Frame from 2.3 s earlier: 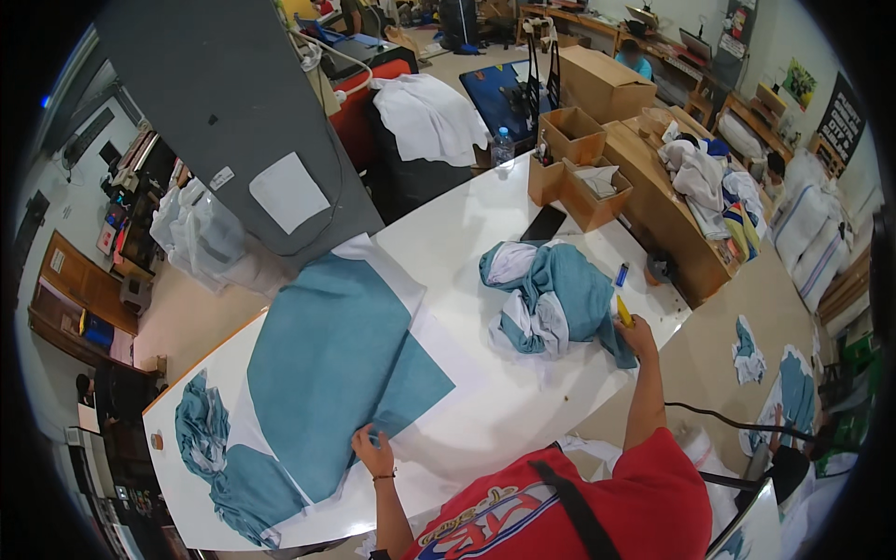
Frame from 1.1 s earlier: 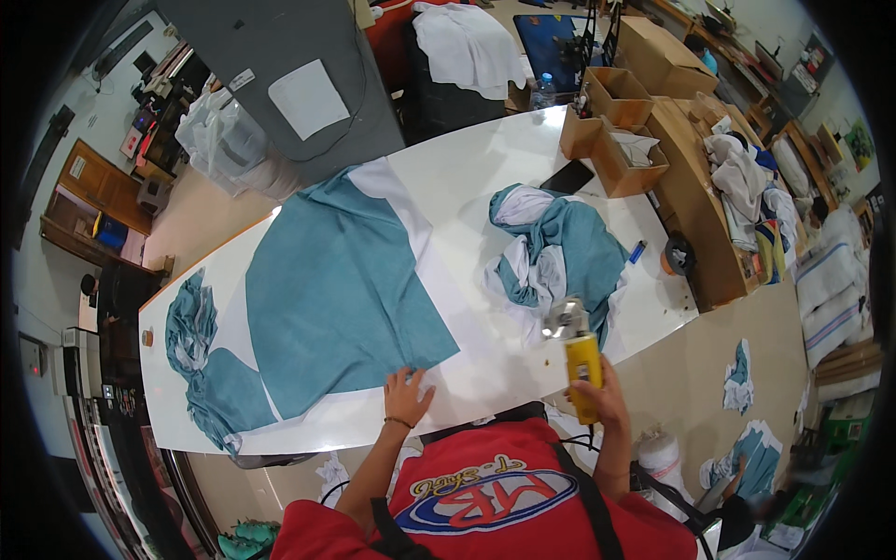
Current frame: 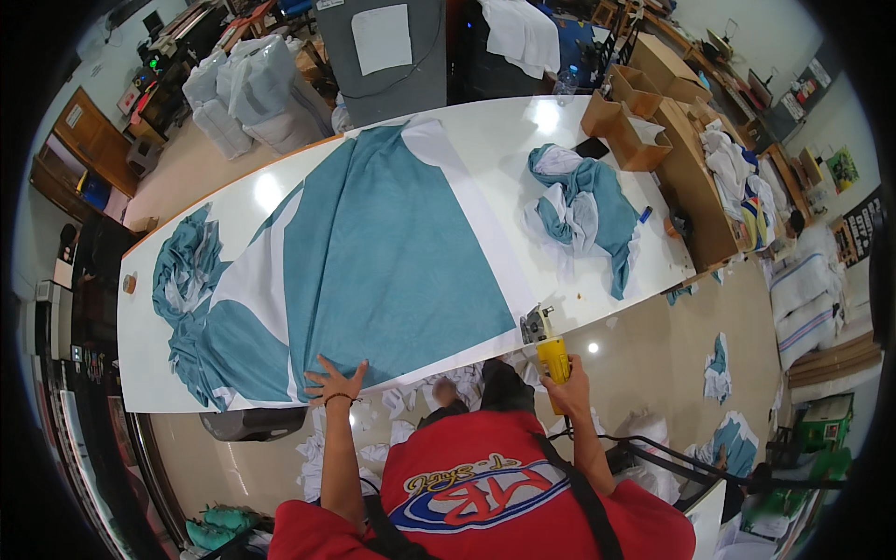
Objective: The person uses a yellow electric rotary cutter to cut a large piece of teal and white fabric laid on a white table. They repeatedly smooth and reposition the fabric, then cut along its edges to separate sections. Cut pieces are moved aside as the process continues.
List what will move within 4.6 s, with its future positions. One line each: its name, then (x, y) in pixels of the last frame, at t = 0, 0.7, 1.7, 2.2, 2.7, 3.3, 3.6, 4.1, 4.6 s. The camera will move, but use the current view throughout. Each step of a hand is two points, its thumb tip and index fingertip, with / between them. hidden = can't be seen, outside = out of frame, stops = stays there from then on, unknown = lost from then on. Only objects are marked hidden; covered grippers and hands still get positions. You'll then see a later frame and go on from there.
yellow electric rotary cutter: (550, 356) (562, 361) (557, 386) (552, 378) (552, 368) (540, 343) (532, 321) (511, 272) (493, 234)
left hand: (366, 364)/(316, 357) (410, 367)/(371, 336) (408, 374)/(384, 341) (410, 369)/(388, 339) (409, 368)/(388, 339) (410, 368)/(389, 339) (411, 369)/(390, 340) stops
right hand: (543, 378)/(564, 359) (561, 386)/(579, 360) (553, 408)/(572, 381) (547, 399)/(567, 377) (546, 388)/(565, 371) (537, 363)/(557, 348) (530, 344)/(551, 328) (512, 297)/(530, 281) (493, 258)/(512, 241)

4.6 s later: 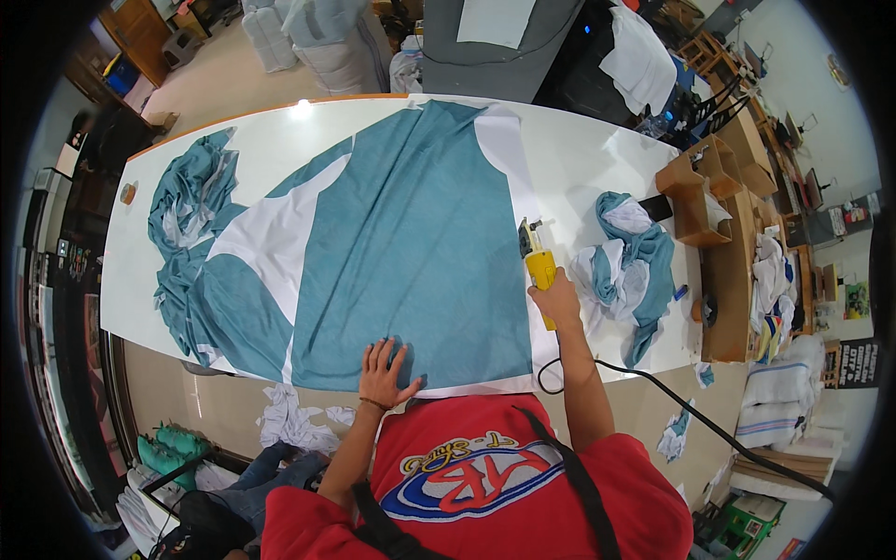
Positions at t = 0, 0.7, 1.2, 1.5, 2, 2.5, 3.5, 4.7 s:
yellow electric rotary cutter: (539, 265) (531, 210) (527, 182) (544, 233) (560, 342) (565, 329) (550, 332) (534, 341)
left hand: (418, 379)/(404, 348) (419, 382)/(404, 352) (417, 360)/(403, 335) (423, 351)/(417, 327) (440, 356)/(437, 339) (472, 374)/(473, 367) (355, 202)/(328, 181) unknown
right hand: (531, 291)/(554, 278) (525, 233)/(547, 223) (521, 204)/(538, 197) (537, 253)/(543, 246) (550, 362)/(556, 346) (555, 349)/(560, 334) (535, 349)/(545, 336) (526, 367)/(546, 355)

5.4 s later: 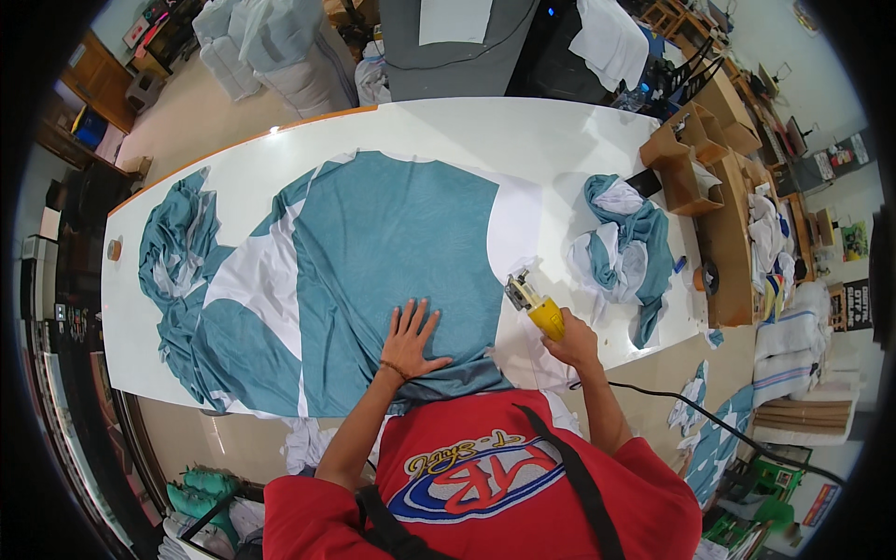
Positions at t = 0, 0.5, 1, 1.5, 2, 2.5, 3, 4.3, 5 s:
yellow electric rotary cutter: (543, 314) (539, 307) (538, 304) (530, 297) (518, 284) (513, 265) (516, 236) (576, 369) (561, 368)
large teal and white fabric: (364, 284) (364, 283) (363, 283) (361, 283) (361, 282) (360, 283) (362, 284) (348, 296) (357, 306)
right hand: (544, 340)/(561, 319) (545, 330)/(558, 309) (539, 326)/(555, 305) (525, 318)/(547, 301) (510, 304)/(536, 296) (500, 282)/(529, 279) (500, 250)/(529, 251) (570, 382)/(577, 368) (558, 388)/(575, 367)

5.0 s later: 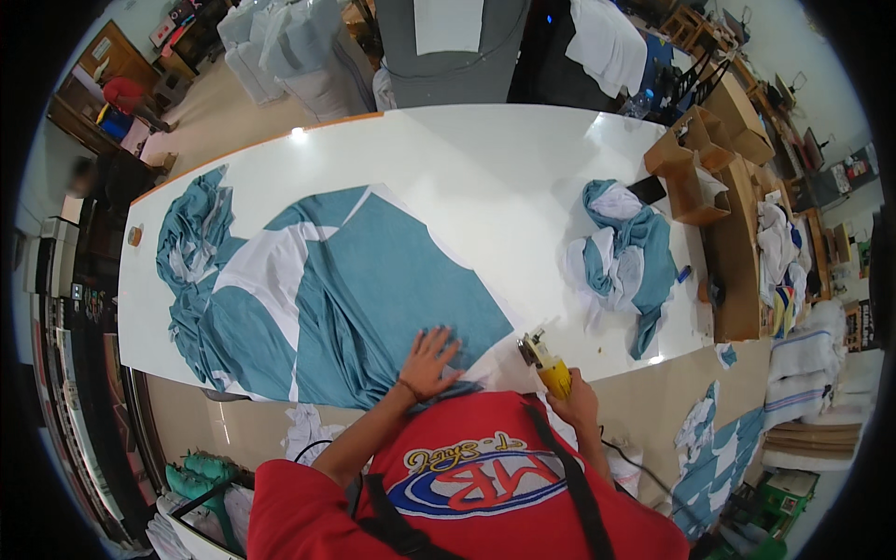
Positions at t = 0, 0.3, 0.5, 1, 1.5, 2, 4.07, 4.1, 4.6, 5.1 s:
yellow electric rotary cutter: (553, 374) (550, 364) (549, 361) (544, 350) (533, 327) (516, 298) (480, 263) (479, 262) (458, 240) (489, 263)
large teal and white fabric: (354, 301) (355, 303) (355, 303) (353, 303) (351, 305) (351, 305) (341, 308) (340, 308) stops
left hand: (461, 373)/(457, 339) (448, 338)/(426, 303) (450, 339)/(429, 303) (451, 338)/(429, 302) (451, 338)/(430, 302) (454, 339)/(433, 304) stops
right hand: (548, 394)/(568, 374) (546, 384)/(566, 365) (544, 379)/(565, 363) (539, 367)/(560, 353) (530, 346)/(550, 330) (514, 318)/(534, 300) (484, 284)/(500, 263) (482, 283)/(499, 262) (453, 260)/(478, 242) (491, 283)/(505, 257)

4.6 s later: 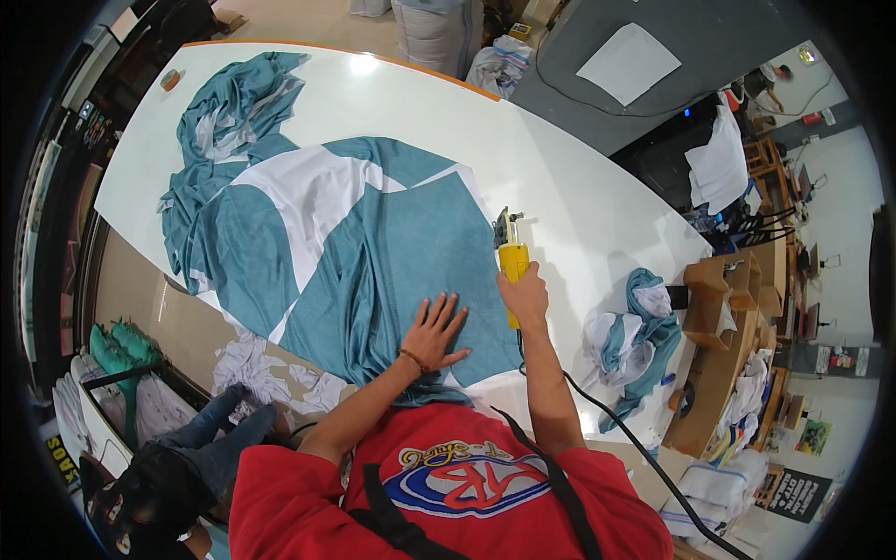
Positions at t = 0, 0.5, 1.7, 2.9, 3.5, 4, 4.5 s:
yellow electric rotary cutter: (512, 260) (529, 294) (502, 244) (563, 293) (594, 310) (601, 289) (604, 296)
large teal and white fabric: (368, 273) (365, 274) (361, 271) (347, 264) (317, 251) stops
white fabric offcut strip: hidden (528, 318) (528, 318) (528, 318) (548, 342) (519, 347) (266, 380)
right hand: (500, 276)/(527, 271) (523, 315)/(544, 296) (499, 269)/(520, 250) (552, 306)/(556, 303) (576, 310)/(571, 314) (589, 292)/(594, 301) (568, 303)/(587, 300)

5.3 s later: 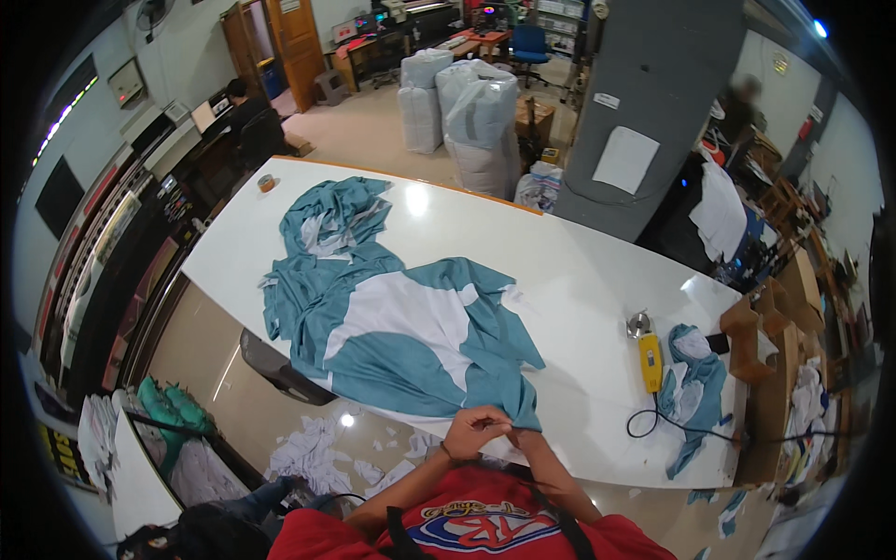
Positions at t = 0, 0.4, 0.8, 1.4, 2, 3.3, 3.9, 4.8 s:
large teal and white fabric: (413, 343) (432, 340) (473, 395) (490, 350) (492, 194) (467, 339) (468, 346) (484, 337)
left hand: (505, 426)/(507, 425) (440, 376)/(451, 372) (274, 329)/(291, 311) (201, 212)/(222, 193) (166, 129)/(176, 114) (276, 361)/(282, 376) (441, 271)/(440, 261) (481, 242)/(474, 220)
right hand: (491, 423)/(491, 400) (560, 422)/(560, 406) (669, 529)/(681, 504) (747, 462)/(743, 438) (810, 342)/(807, 313) (589, 460)/(596, 468) (576, 301)/(579, 295) (597, 271)/(612, 260)

